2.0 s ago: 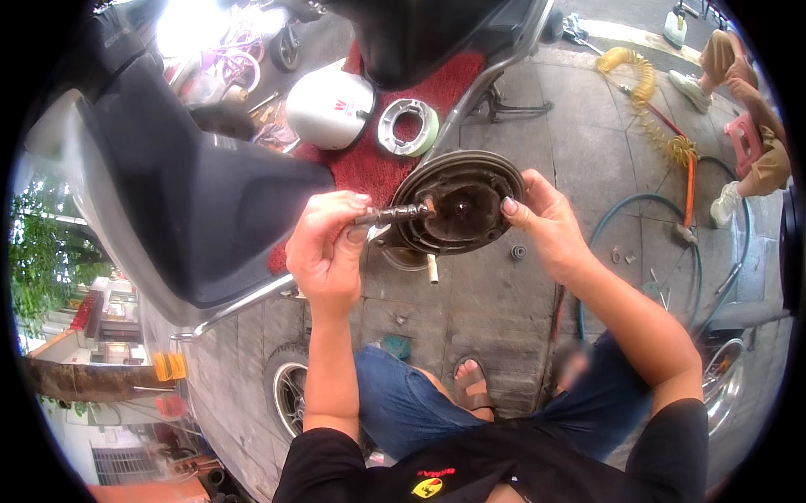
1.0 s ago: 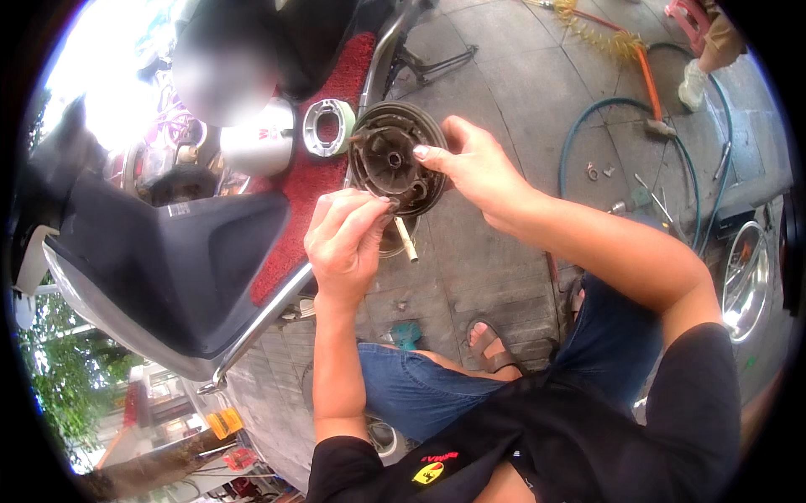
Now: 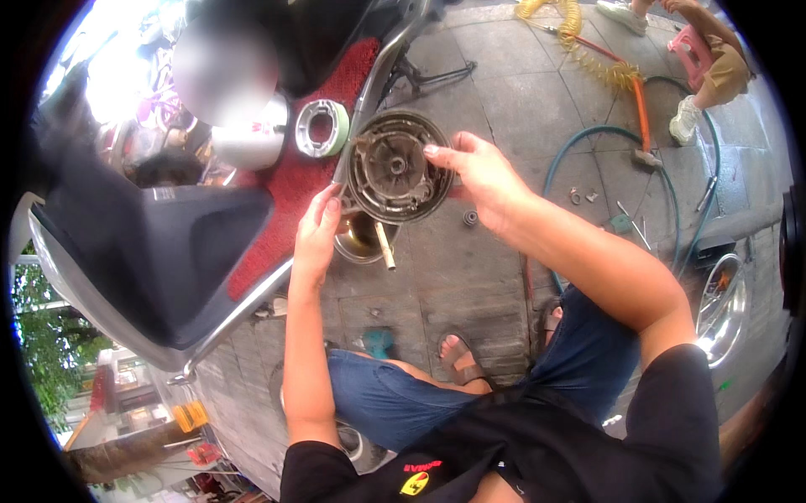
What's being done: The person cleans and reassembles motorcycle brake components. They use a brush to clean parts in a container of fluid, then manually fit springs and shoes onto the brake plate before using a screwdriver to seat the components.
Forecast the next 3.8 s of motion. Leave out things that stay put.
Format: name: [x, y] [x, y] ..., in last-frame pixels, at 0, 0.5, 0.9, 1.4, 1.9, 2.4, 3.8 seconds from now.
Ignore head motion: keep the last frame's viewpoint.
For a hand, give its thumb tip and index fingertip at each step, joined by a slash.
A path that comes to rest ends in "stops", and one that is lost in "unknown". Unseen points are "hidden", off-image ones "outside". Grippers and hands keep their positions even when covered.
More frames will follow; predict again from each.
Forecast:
round metal brake backing plate: [398, 166] [400, 166] [383, 172] [385, 191] [438, 243] [400, 230] [443, 251]
yellow and blue handled pliers: hidden hidden hidden [556, 279] [556, 279] [605, 261] [491, 256]
left hand: [338, 196]/[337, 181] [337, 181]/[344, 186] [326, 183]/[333, 187] [314, 196]/[326, 194] [373, 229]/[388, 220] [349, 219]/[356, 211] [436, 284]/[432, 277]
right hand: [430, 145]/[436, 152] [437, 144]/[444, 153] [422, 181]/[434, 167] [415, 172]/[434, 167] [463, 175]/[471, 177] [616, 255]/[628, 240] [510, 270]/[514, 271]

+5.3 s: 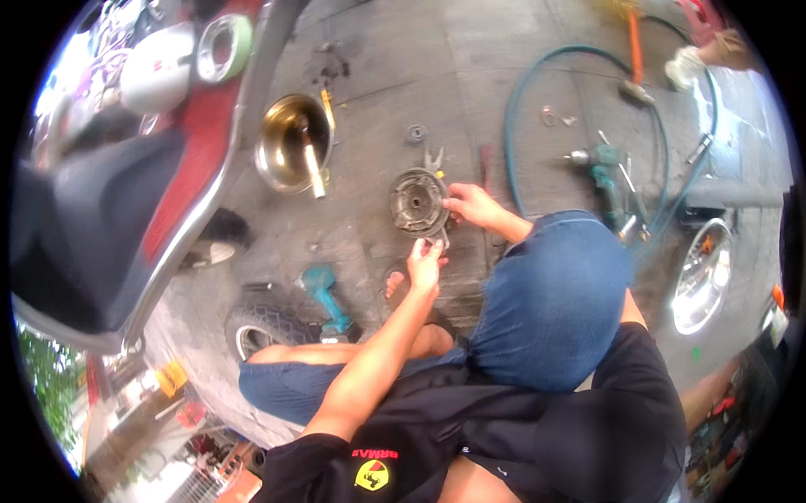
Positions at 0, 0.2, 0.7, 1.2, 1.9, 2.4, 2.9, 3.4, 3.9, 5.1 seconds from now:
silver brake shoe pair with springs: [224, 48] [224, 48] [224, 48] [224, 48] [230, 37] [180, 55] [262, 79] [297, 87] [318, 115] [347, 76]
left hand: [441, 242]/[436, 238] [443, 242]/[439, 238] [458, 166]/[473, 162] [220, 43]/[215, 41] [286, 28]/[239, 18] [94, 87]/[152, 57] [126, 101]/[247, 16] [187, 74]/[270, 41] [227, 71]/[313, 60] [369, 91]/[311, 50]
right hand: [443, 203]/[445, 205] [439, 197]/[445, 191] [442, 189]/[426, 168] [392, 80]/[400, 67] [420, 220]/[405, 185] [374, 125]/[380, 96] [332, 50]/[318, 37] [358, 71]/[344, 51] [395, 122]/[320, 86] [359, 38]/[338, 62]

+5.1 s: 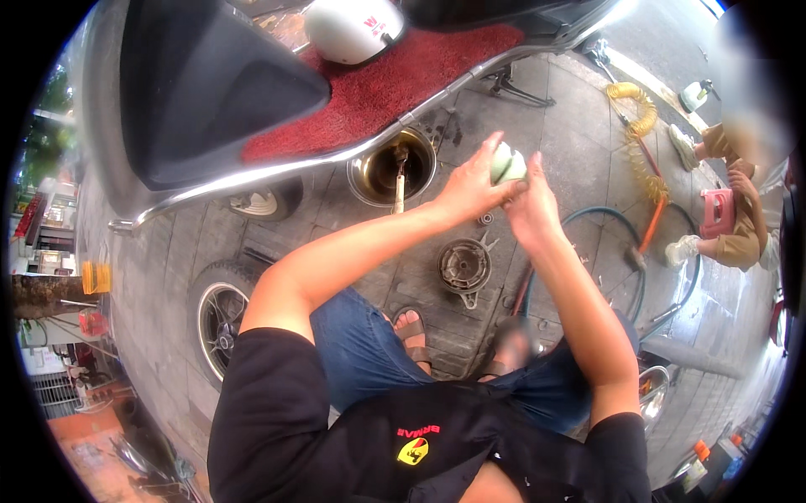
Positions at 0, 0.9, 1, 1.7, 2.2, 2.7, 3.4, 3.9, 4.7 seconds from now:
silver brake shoe pair with springs: [508, 165] [351, 224] [351, 224] [362, 202] [365, 190] [364, 189] [367, 191] [365, 193] [391, 229]
wooden-handled brush: [401, 182] [398, 182] [399, 183] [417, 183] [408, 197] [409, 196] [404, 198] [419, 190] [416, 174]
left hand: [522, 185]/[496, 131] [320, 211]/[340, 210] [320, 210]/[341, 209] [333, 184]/[360, 188] [343, 176]/[361, 177] [345, 177]/[365, 178] [348, 170]/[365, 176] [342, 178]/[370, 185] [384, 200]/[386, 204]
right hand: [536, 154]/[507, 152] [397, 215]/[421, 199] [396, 216]/[419, 201] [435, 213]/[444, 218] [429, 229]/[435, 233] [435, 228]/[440, 232] [422, 229]/[430, 232] [429, 210]/[442, 210] [457, 183]/[475, 172]

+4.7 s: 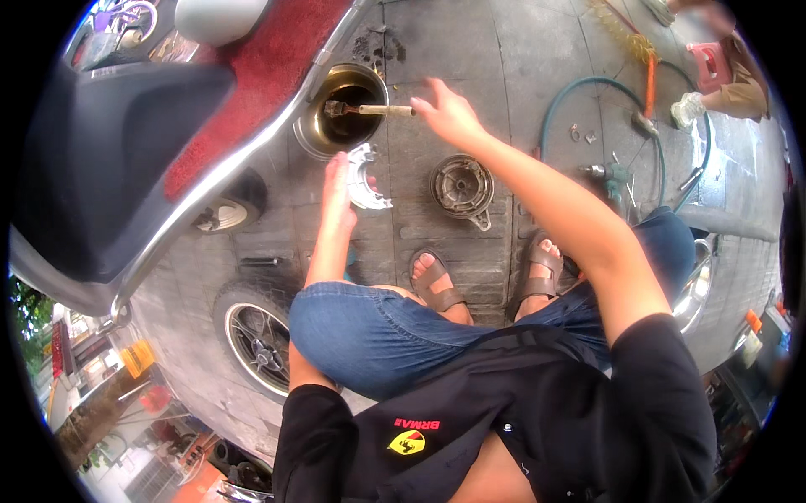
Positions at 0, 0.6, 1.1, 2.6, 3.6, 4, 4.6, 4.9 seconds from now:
silver brake shoe pair with springs: [365, 179] [453, 172] [458, 200] [464, 184] stops
left hand: [342, 152]/[350, 154] [464, 179]/[434, 141] [458, 187]/[439, 158] [457, 173]/[445, 135] [457, 169]/[452, 134] stops
right hand: [415, 101]/[433, 81] [476, 162]/[466, 171] [462, 191]/[459, 190] [478, 173]/[488, 168] [476, 171]/[487, 169] [478, 174]/[490, 170] [480, 175]/[499, 167] [479, 180]/[507, 167]

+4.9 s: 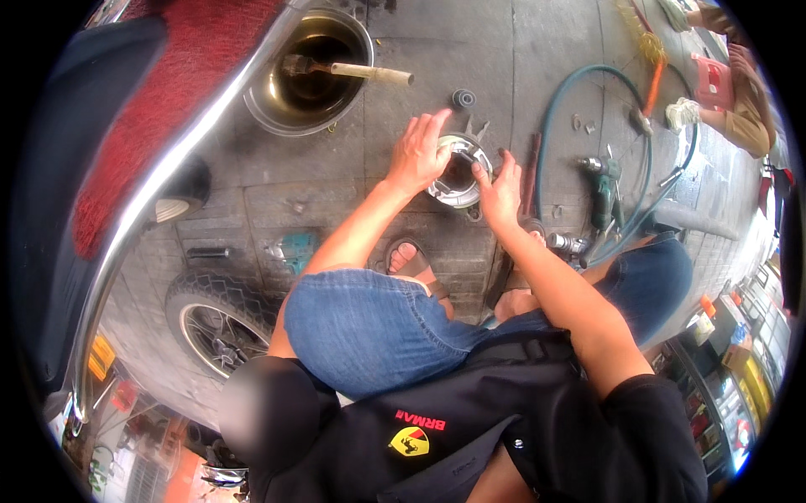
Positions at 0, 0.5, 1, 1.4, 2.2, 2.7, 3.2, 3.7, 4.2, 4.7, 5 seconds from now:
round metal brake backing plate: [458, 172] [459, 171] [449, 173] [436, 170] [438, 171] [407, 170] [411, 152] [517, 67] [532, 86] [515, 82] [486, 80]
silver brake shoe pair with springs: [457, 170] [457, 169] [446, 166] [434, 163] [438, 164] [405, 166] [402, 140] [469, 46] [483, 47] [485, 59] [469, 58]
yellow and blue handled pliers: [475, 132] [475, 132] [475, 132] [475, 132] [475, 132] [468, 151] [470, 135] hidden [748, 110] [608, 50] [562, 78]
left hand: [450, 144]/[446, 111] [448, 140]/[430, 121] [417, 142]/[399, 134] [418, 174]/[403, 172] [430, 176]/[396, 158] [391, 178]/[365, 162] [381, 157]/[368, 126] [413, 73]/outside [471, 63]/outside [480, 61]/outside [453, 70]/[345, 0]
right hand: [474, 165]/[504, 150] [471, 164]/[498, 152] [463, 166]/[487, 161] [453, 174]/[471, 178] [588, 82]/[577, 94] [458, 182]/[479, 171] [470, 149]/[478, 164] [750, 139]/[734, 91] [734, 175]/[702, 126] [635, 155]/[629, 133] [603, 134]/[603, 130]

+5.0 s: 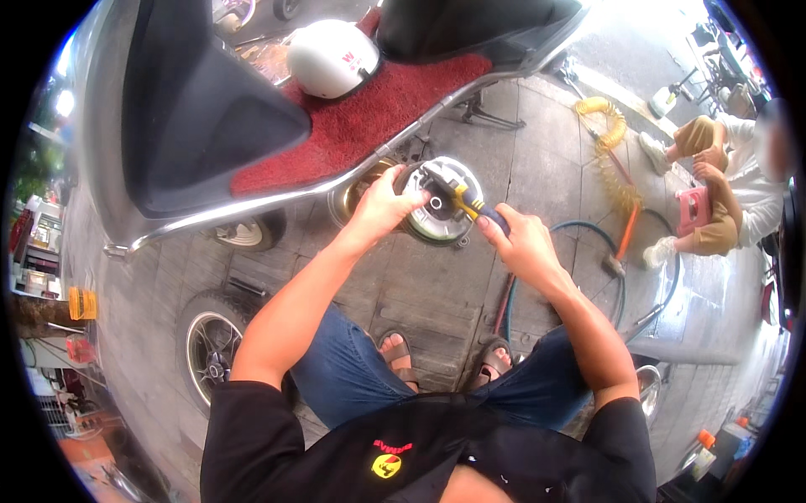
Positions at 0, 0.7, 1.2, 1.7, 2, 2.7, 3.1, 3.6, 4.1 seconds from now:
round metal brake backing plate: [437, 201] [440, 203] [437, 201] [416, 173] [416, 169] [415, 179] [434, 178] [434, 188] [439, 212]
silver brake shoe pair with springs: [442, 197] [445, 201] [443, 198] [421, 170] [420, 165] [417, 174] [425, 165] [427, 168] [433, 194]
yellow and blue handled pliers: [465, 199] [489, 194] [493, 183] [523, 214] [512, 185] [510, 185] [489, 278] [476, 283] [497, 281]
left hand: [430, 199]/[399, 161] [433, 202]/[405, 168] [429, 199]/[401, 160] [404, 174]/[373, 141] [400, 167]/[375, 139] [397, 170]/[374, 147] [389, 150]/[409, 168] [391, 154]/[425, 188] [410, 192]/[441, 232]
right hand: [483, 221]/[498, 227] [492, 227]/[510, 228] [501, 217]/[516, 224] [525, 245]/[537, 245] [522, 227]/[534, 232] [529, 219]/[537, 228] [495, 285]/[516, 285] [482, 293]/[500, 290] [508, 222]/[504, 217]

